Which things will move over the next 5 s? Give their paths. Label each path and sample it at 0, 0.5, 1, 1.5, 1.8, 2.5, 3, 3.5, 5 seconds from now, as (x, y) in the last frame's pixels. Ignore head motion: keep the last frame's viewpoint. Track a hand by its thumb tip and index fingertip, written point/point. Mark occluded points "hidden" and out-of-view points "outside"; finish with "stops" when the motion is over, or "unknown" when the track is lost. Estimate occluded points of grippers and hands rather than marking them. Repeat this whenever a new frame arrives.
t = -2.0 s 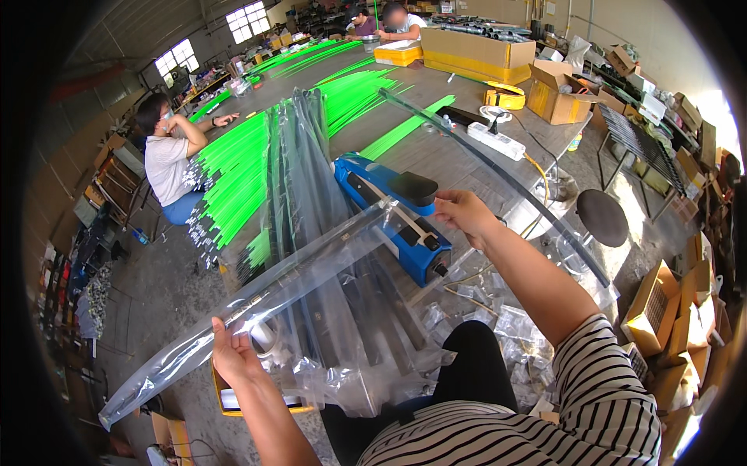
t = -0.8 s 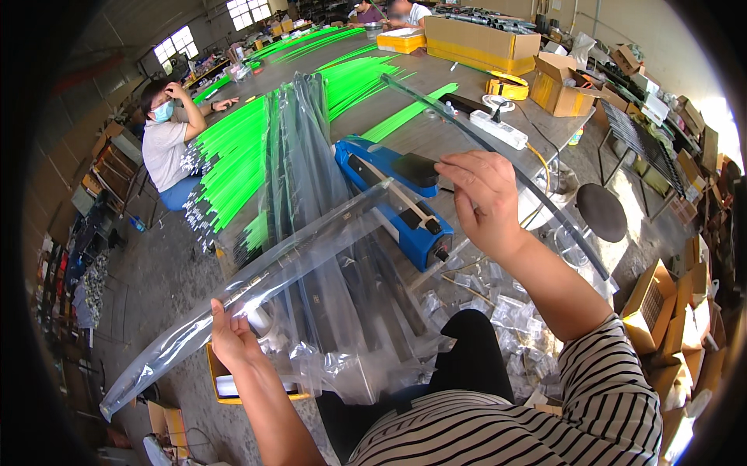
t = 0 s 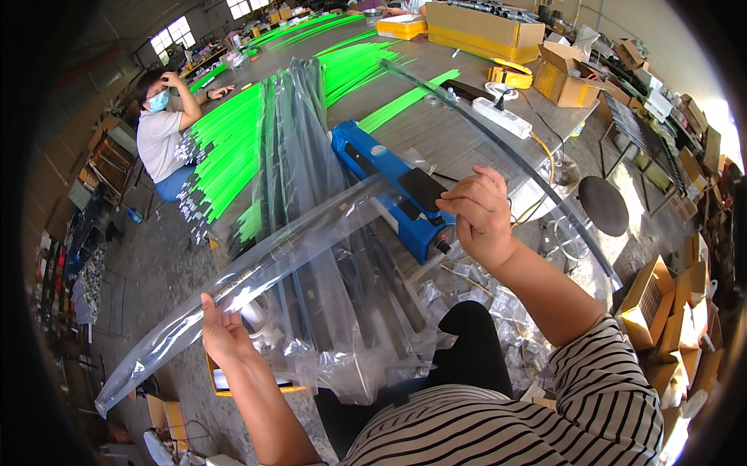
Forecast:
dark rod in clear plastic sleeve: (251, 277) (246, 280) (240, 281) (214, 372) (236, 233) hidden hidden hidden hidden
dark rod in clear plastic sleeve: (509, 153) (509, 153) (509, 153) (509, 153) (509, 153) (509, 153) (502, 149) (542, 121) (438, 235)
left hand: (204, 295)/(213, 292) (204, 299)/(212, 298) (196, 302)/(206, 298) (178, 361)/(182, 354) (229, 357)/(239, 327) (226, 397)/(228, 384) (243, 403)/(246, 394) (262, 409)/(263, 396) (202, 363)/(214, 346)
right hand: (460, 208)/(447, 206) (461, 208)/(447, 210) (489, 211)/(474, 188) (373, 384)/(358, 350) (365, 352)/(365, 331) (494, 209)/(505, 212) (564, 231)/(564, 232) (564, 175)/(546, 174) (502, 221)/(470, 218)

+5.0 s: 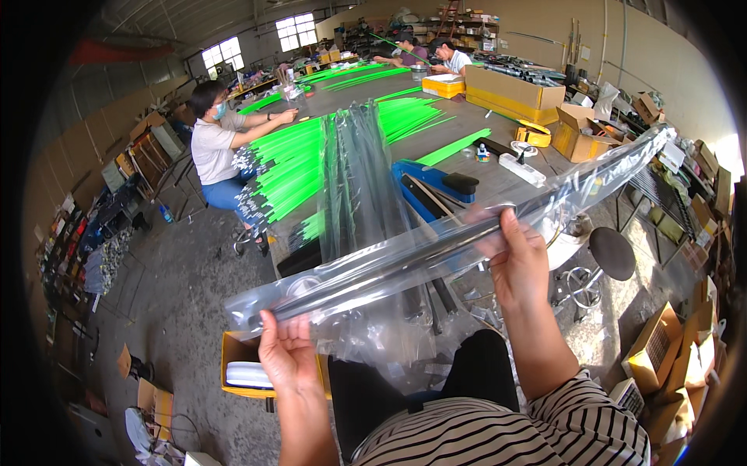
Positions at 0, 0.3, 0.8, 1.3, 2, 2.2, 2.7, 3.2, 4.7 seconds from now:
dark rod in clear plastic sleeve: (467, 236) (439, 257) (383, 288) (385, 288) (352, 290) (344, 294) (328, 295) (341, 299) (342, 301)
left hand: (260, 313)/(273, 304) (196, 345)/(206, 335) (209, 335)/(229, 320) (310, 312)/(314, 300) (200, 348)/(205, 333) (195, 353)/(201, 338) (193, 357)/(196, 345) (199, 363)/(203, 350) (200, 363)/(205, 353)
right hand: (508, 214)/(489, 213) (554, 192)/(538, 192) (527, 224)/(512, 226) (456, 261)/(432, 263) (524, 216)/(516, 215) (492, 221)/(487, 230) (528, 230)/(523, 240) (473, 258)/(476, 251) (490, 213)/(490, 238)

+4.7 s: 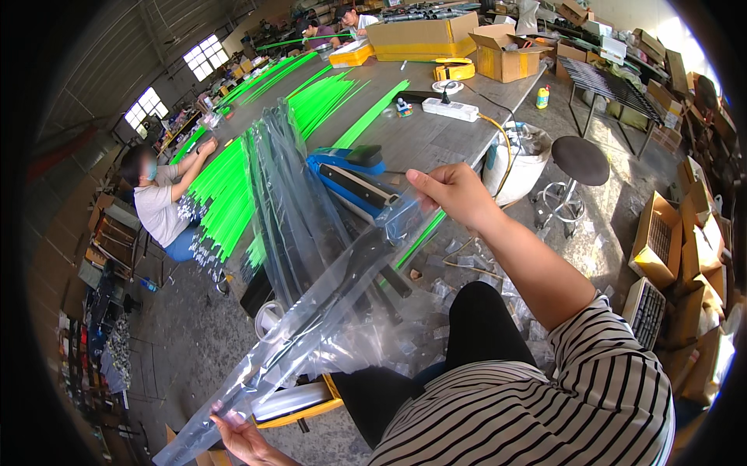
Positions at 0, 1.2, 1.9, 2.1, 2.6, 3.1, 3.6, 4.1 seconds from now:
dark rod in clear plastic sleeve: (303, 317) (298, 328) (301, 322) (297, 318) (275, 296) (272, 295) (274, 304) (271, 302)
left hand: (211, 419)/(211, 408) (203, 427)/(205, 416) (203, 422)/(206, 413) (202, 415)/(205, 407) (197, 392)/(201, 385) (195, 382)/(199, 375) (195, 376)/(198, 370) (194, 371)/(198, 365)
right hand: (412, 176)/(425, 201) (410, 163)/(409, 195) (385, 196)/(400, 204) (385, 193)/(397, 199) (389, 159)/(396, 165) (387, 195)/(390, 187) (407, 165)/(394, 148) (416, 174)/(391, 164)

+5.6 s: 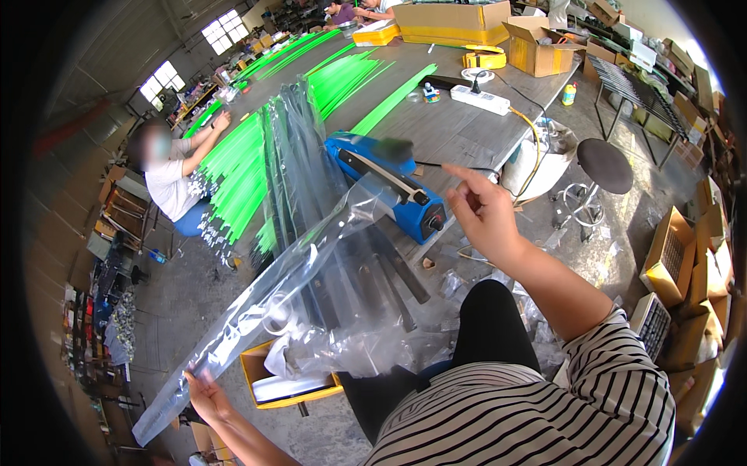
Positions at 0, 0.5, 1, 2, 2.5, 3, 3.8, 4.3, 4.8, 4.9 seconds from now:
dark rod in clear plastic sleeve: (263, 299) (256, 372) outside (227, 369) (240, 336) (235, 337) (297, 304) (294, 278) (284, 273) (282, 273)
left hand: (186, 376)/(187, 366) (179, 453)/(178, 441) outside (347, 421)/(340, 412) (341, 423)/(337, 416) (258, 417)/(259, 402) (237, 349)/(244, 340) (237, 327)/(247, 320) (237, 313)/(246, 310) (237, 312)/(245, 308)
right hand: (451, 195)/(447, 171) (375, 265)/(370, 258) (318, 331)/(316, 320) (78, 342)/(84, 327) (150, 349)/(156, 315) (274, 219)/(273, 220) (426, 192)/(422, 199) (404, 156)/(415, 174) (402, 145)/(413, 150) (411, 138)/(418, 138)

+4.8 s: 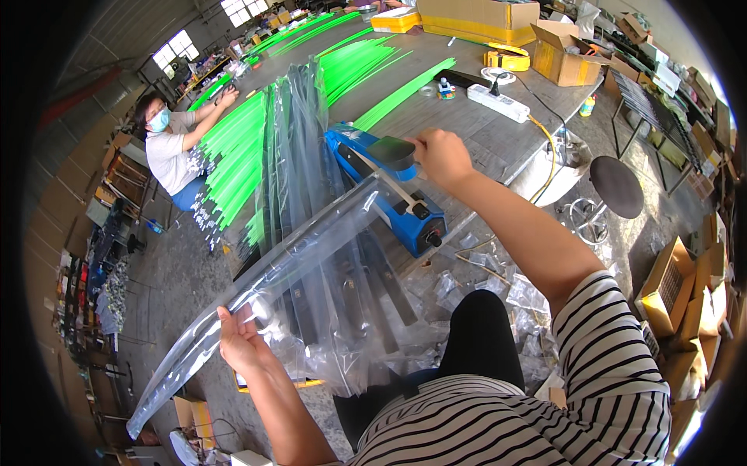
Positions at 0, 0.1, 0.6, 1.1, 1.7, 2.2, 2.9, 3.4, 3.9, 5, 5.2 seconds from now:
dark rod in clear plastic sleeve: (271, 270) (269, 270) (265, 267) (265, 267) (265, 267) (251, 284) (231, 425) (204, 424) (176, 355) (226, 269) (202, 274)
right hand: (410, 145)/(421, 150) (420, 139)/(428, 140) (440, 177)/(413, 161) (440, 198)/(426, 190) (437, 198)/(425, 193) (452, 209)/(452, 185) (347, 416)/(324, 377) (338, 437)/(346, 418) (361, 426)/(364, 408) (356, 385)/(354, 351) (359, 379)/(357, 353)

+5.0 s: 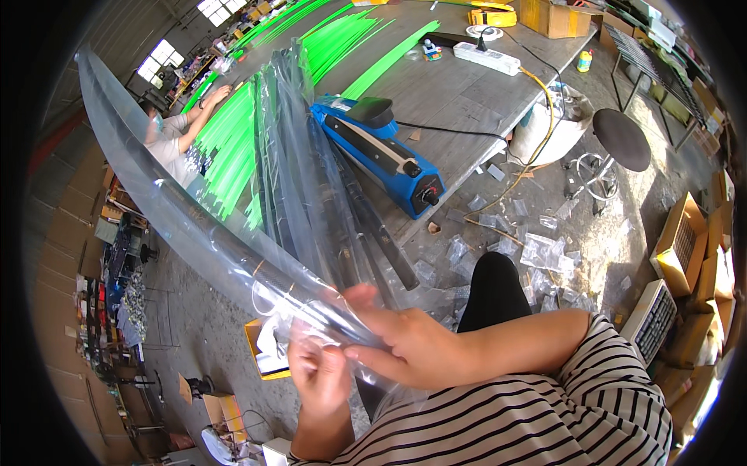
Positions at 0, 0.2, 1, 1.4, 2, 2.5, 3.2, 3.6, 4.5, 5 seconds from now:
dark rod in clear plastic sleeve: (216, 250) (196, 260) (206, 349) (206, 353) (209, 345) (224, 339) (220, 327) (233, 328) (237, 328) (238, 334)
black scissors: hidden hidden (401, 240) (392, 230) (505, 290) (526, 252) (423, 342) (425, 340) (426, 335) (430, 337)
left hand: (329, 355)/(329, 287) (298, 337)/(305, 275) (225, 351)/(224, 333) (223, 354)/(222, 336) (209, 341)/(207, 323) (232, 336)/(227, 310) (208, 329)/(203, 308) (219, 339)/(217, 309) (223, 335)/(217, 314) (228, 341)/(224, 318)
right hand: (358, 356)/(354, 321) (362, 350)/(359, 323) (402, 244)/(392, 235) (399, 253)/(411, 237) (484, 294)/(499, 282) (443, 320)/(475, 282) (430, 386)/(430, 361) (419, 383)/(421, 354) (416, 377)/(434, 355) (415, 376)/(437, 348)

